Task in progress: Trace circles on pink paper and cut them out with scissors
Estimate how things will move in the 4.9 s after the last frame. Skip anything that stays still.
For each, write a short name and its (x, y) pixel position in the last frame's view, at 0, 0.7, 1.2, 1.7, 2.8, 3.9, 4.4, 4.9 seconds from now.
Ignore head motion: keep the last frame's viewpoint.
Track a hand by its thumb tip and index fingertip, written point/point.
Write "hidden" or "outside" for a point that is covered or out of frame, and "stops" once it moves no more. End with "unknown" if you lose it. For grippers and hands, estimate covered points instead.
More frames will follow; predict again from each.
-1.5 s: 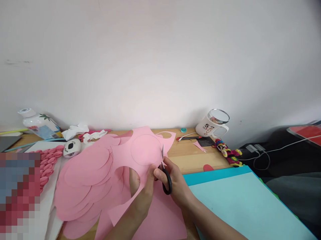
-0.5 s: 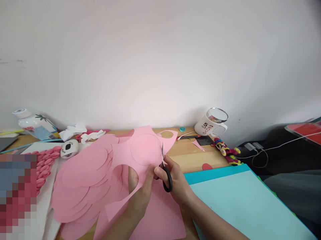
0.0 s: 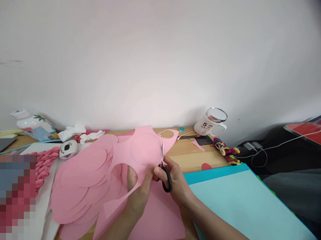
left hand: (158, 167)/(147, 168) (148, 162)/(141, 156) (153, 165)/(150, 168) (154, 164)/(148, 156) unknown
right hand: (154, 168)/(156, 168) (153, 166)/(156, 170) (149, 174)/(153, 170) (151, 174)/(152, 161) (149, 173)/(154, 170) (147, 174)/(150, 167) stops

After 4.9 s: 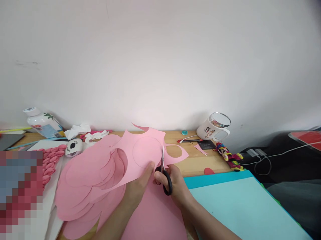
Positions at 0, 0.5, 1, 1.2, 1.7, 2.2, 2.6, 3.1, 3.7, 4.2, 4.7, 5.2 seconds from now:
left hand: (153, 163)/(154, 168) (152, 161)/(148, 153) (152, 160)/(154, 171) (148, 157)/(145, 153) (150, 160)/(142, 149) (150, 160)/(143, 150) (150, 160)/(144, 150) (149, 159)/(144, 152) (149, 160)/(144, 151) (146, 158)/(144, 153) (153, 161)/(149, 155) (154, 161)/(151, 160)
right hand: (152, 174)/(154, 170) (153, 174)/(156, 174) (151, 173)/(154, 166) (151, 176)/(154, 166) (152, 176)/(155, 173) (152, 175)/(158, 173) (153, 173)/(157, 174) (152, 173)/(158, 178) (153, 173)/(159, 179) (152, 174)/(159, 180) (150, 174)/(154, 171) (152, 172)/(156, 174)

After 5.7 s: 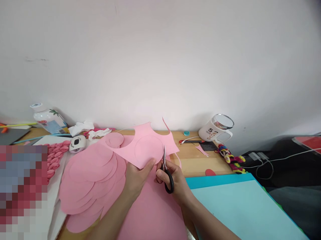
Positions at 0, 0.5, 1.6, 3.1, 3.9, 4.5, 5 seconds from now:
left hand: (155, 159)/(152, 159) (154, 159)/(151, 158) (155, 159)/(153, 158) (156, 160)/(153, 156) (157, 160)/(156, 168) (155, 159)/(153, 163) (156, 161)/(156, 166)
right hand: (155, 170)/(160, 176) (155, 171)/(159, 175) (157, 170)/(161, 176) (153, 176)/(156, 172) (154, 173)/(158, 172) (151, 178)/(156, 176) (153, 176)/(157, 173)

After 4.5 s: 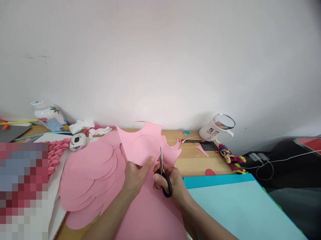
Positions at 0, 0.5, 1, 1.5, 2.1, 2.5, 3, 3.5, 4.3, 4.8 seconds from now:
left hand: (155, 158)/(153, 161) (156, 160)/(155, 164) (157, 160)/(156, 162) (156, 159)/(156, 166) (155, 158)/(153, 156) (153, 156)/(151, 152) (157, 159)/(154, 157) (156, 159)/(155, 158) (154, 158)/(151, 156) (156, 160)/(153, 163)
right hand: (151, 177)/(155, 175) (152, 175)/(156, 171) (154, 171)/(156, 172) (154, 171)/(159, 175) (154, 170)/(160, 177) (154, 171)/(160, 179) (154, 174)/(158, 171) (155, 171)/(158, 172) (154, 172)/(162, 177) (152, 174)/(157, 174)

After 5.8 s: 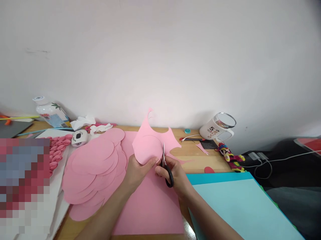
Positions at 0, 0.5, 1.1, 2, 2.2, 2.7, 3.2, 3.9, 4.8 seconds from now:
left hand: (156, 158)/(154, 156) (155, 156)/(153, 159) (152, 153)/(150, 154) (157, 158)/(156, 156) (156, 158)/(155, 155) (156, 157)/(155, 156) (155, 157)/(155, 157) (154, 154)/(154, 160) (150, 151)/(152, 150)
right hand: (155, 169)/(158, 168) (155, 167)/(161, 171) (155, 167)/(160, 173) (151, 175)/(158, 169) (151, 175)/(159, 171) stops

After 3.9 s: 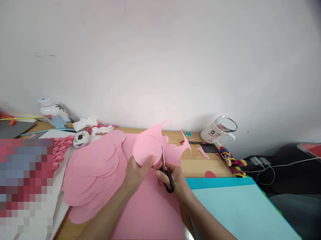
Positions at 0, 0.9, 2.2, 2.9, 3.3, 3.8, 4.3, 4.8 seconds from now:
left hand: (155, 157)/(154, 162) (151, 154)/(153, 152) (155, 159)/(153, 158) (155, 159)/(153, 158) (153, 158)/(151, 159) (154, 157)/(150, 163) (151, 156)/(147, 165) (154, 156)/(148, 150)

